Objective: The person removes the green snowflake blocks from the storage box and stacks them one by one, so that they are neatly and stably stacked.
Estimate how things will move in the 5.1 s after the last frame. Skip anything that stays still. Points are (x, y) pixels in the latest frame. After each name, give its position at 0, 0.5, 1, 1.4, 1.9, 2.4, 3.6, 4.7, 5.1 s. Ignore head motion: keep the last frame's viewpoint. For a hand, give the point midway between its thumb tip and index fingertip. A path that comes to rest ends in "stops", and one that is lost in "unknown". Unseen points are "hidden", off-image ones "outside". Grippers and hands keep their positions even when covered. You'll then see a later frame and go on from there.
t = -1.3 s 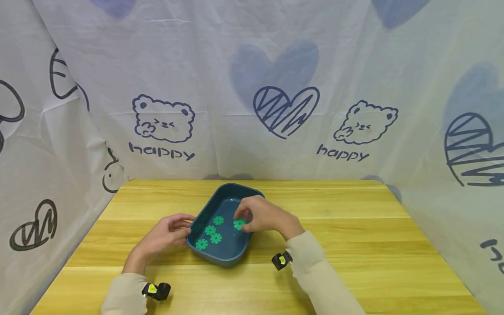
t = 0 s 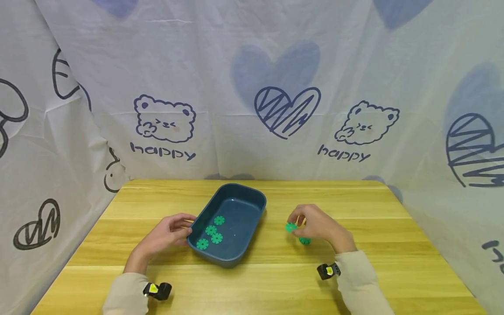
green snowflake block: (291, 227) (301, 232) (304, 234) stops
right hand: (287, 224) (295, 229) (298, 231) (299, 231) (299, 233) (299, 233) (297, 229) (242, 218) (230, 226)

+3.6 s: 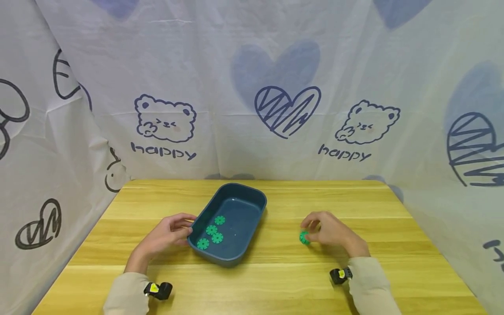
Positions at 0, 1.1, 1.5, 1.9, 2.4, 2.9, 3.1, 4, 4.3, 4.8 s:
right hand: (298, 228) (242, 217) (230, 225) (220, 232) (217, 235) (218, 235) (218, 236) (219, 237) (219, 238) (223, 233)

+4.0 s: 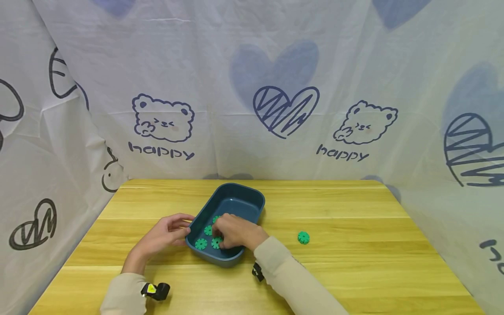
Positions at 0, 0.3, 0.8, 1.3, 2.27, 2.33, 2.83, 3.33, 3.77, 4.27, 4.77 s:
green snowflake block: (217, 243) (217, 243) (221, 238) (230, 232) (252, 226) (255, 226) (272, 224) (288, 227) (298, 230) (303, 232) (305, 234)
right hand: (217, 237) (217, 238) (221, 233) (230, 228) (251, 223) (253, 223) (269, 222) (284, 224) (294, 226) (299, 228) (301, 229)

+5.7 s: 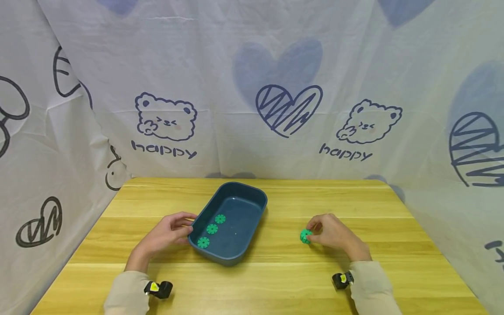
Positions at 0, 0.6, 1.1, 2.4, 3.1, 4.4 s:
right hand: (302, 231) (302, 231) (302, 231) (299, 227) (260, 215) (209, 236)

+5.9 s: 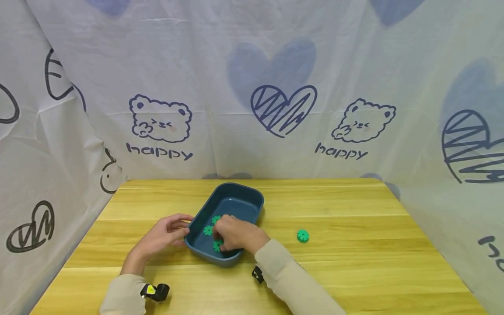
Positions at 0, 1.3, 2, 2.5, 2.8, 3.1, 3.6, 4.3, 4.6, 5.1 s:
green snowflake block: (218, 247) (237, 231) (266, 225) (284, 225) (291, 225) (296, 227) (302, 230) (303, 234) stops
right hand: (218, 240) (236, 227) (262, 222) (280, 223) (287, 222) (292, 224) (298, 227) stops

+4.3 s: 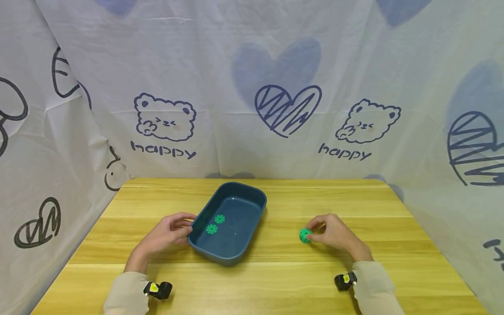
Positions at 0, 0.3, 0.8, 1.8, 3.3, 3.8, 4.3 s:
right hand: (301, 231) (301, 231) (301, 231) (301, 231) (239, 214) (227, 217) (221, 218)

